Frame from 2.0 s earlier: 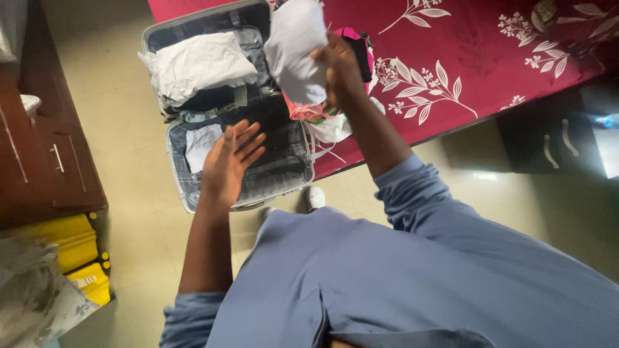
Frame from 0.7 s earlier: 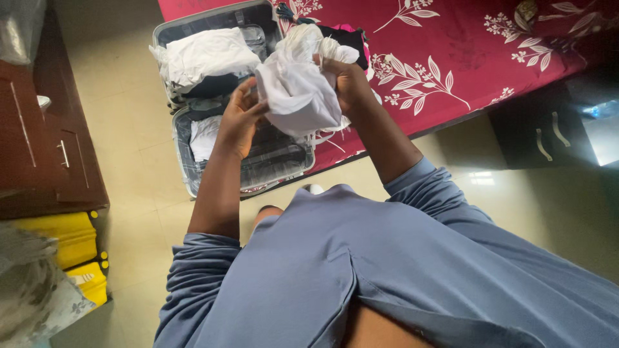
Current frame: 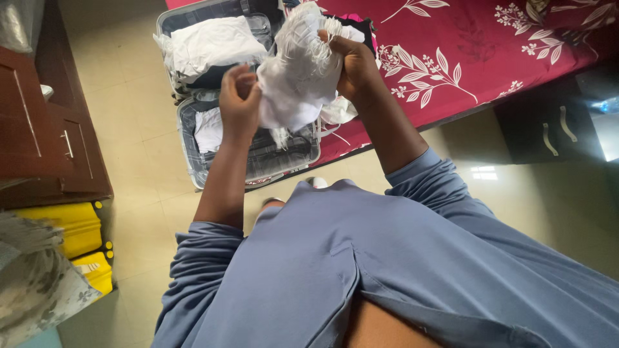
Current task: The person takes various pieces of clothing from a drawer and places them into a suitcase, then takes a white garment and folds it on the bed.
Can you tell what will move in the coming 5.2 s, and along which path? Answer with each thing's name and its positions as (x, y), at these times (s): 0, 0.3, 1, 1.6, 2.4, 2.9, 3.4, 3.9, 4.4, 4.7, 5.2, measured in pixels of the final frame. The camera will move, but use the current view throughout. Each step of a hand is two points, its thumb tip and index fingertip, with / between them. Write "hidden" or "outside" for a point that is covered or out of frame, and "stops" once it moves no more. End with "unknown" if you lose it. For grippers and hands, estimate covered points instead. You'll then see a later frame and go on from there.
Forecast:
white fringed garment: (297, 72) (306, 55) (311, 57) (315, 82) (314, 79) (307, 76) (316, 69) (316, 64) (340, 71) (347, 68) (336, 82)
left hand: (263, 85)/(253, 69) (248, 84)/(268, 91) (258, 50)/(257, 35) (295, 51)/(294, 35) (275, 40)/(276, 16) (276, 32)/(276, 24) (274, 41)/(250, 21) (244, 37)/(247, 31) (269, 48)/(261, 44) (320, 48)/(310, 29) (325, 45)/(327, 24)
right hand: (334, 39)/(318, 34) (341, 18)/(322, 10) (379, 28)/(363, 22) (341, 64)/(340, 61) (322, 50)/(320, 43) (327, 52)/(327, 39) (353, 30)/(354, 24) (390, 7)/outside outside outside (366, 38)/(363, 17)

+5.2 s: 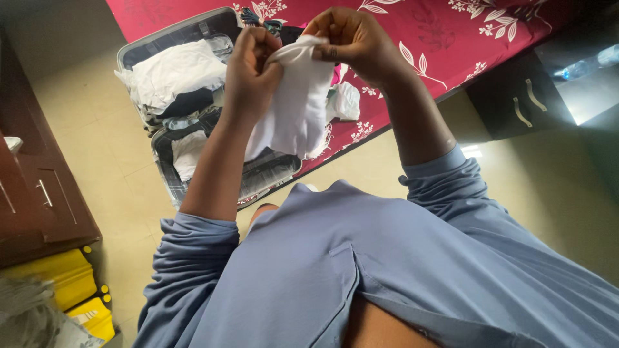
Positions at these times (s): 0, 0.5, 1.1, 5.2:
white fringed garment: (295, 100) (277, 98) (275, 98) outside
left hand: (278, 65)/(276, 45) (254, 65)/(255, 43) (249, 60)/(248, 40) outside
right hand: (315, 54)/(309, 34) (306, 72)/(293, 41) (290, 62)/(291, 45) unknown

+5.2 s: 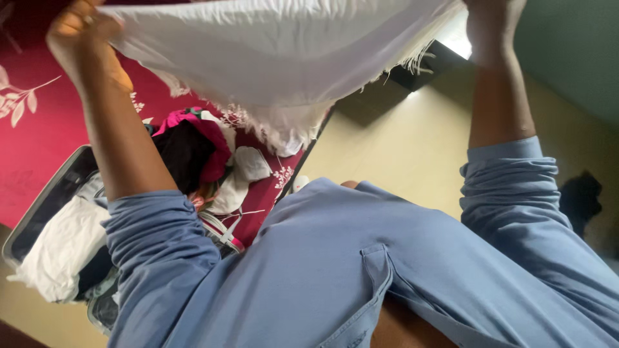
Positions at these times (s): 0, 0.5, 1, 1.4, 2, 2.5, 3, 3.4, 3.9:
white fringed garment: (285, 58) (273, 31) (284, 31) (264, 30) (313, 22) (321, 18) (306, 40) (303, 43) (295, 32)
left hand: (106, 22)/(98, 4) (112, 60)/(108, 75) (162, 83)/(166, 89) (96, 158)/(87, 159) outside outside outside outside outside

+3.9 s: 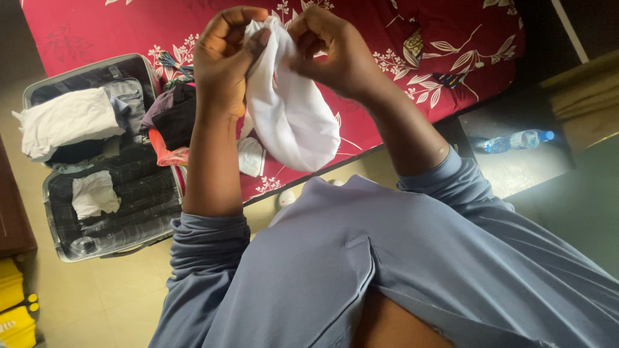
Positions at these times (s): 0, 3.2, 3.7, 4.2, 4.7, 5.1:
white fringed garment: (290, 104) (280, 72) (305, 85) (322, 66) (321, 79) (312, 85)
left hand: (266, 36)/(257, 15) (229, 43)/(220, 20) (269, 69)/(297, 59) (273, 55)/(291, 28) (301, 45)/(313, 21) (305, 27)/(311, 20)

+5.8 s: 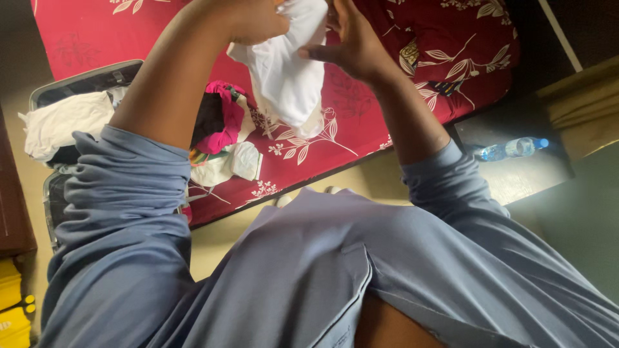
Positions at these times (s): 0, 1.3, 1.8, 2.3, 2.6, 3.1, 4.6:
white fringed garment: (288, 66) (290, 65) (284, 80) (265, 83) (274, 87) (302, 100) (279, 78)
right hand: (303, 48)/outside (297, 82)/(288, 53) (292, 39)/(283, 34) (268, 24)/(265, 26) (276, 14)/(273, 22) (312, 14)/(306, 29) (288, 72)/(274, 44)

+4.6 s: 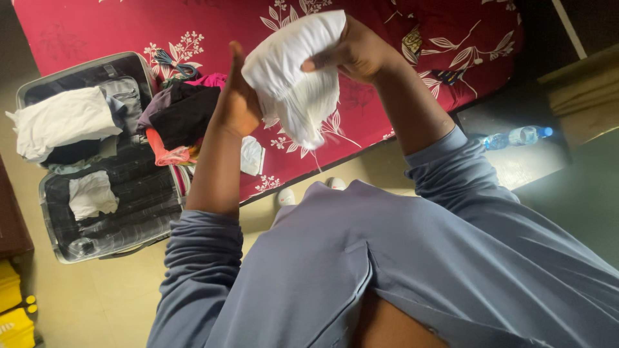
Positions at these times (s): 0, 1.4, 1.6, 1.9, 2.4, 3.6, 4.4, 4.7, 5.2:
white fringed garment: (295, 75) (336, 57) (324, 63) (305, 70) (302, 66) (268, 30) (319, 27) (319, 50) (311, 69)
left hand: (235, 48)/(279, 50) (281, 104)/(283, 111) (287, 91)/(293, 92) (281, 79)/(281, 78) (298, 56)/(297, 50) (278, 33)/(274, 15) (332, 92)/(331, 84) (287, 68)/(237, 7) (308, 121)/(307, 75)

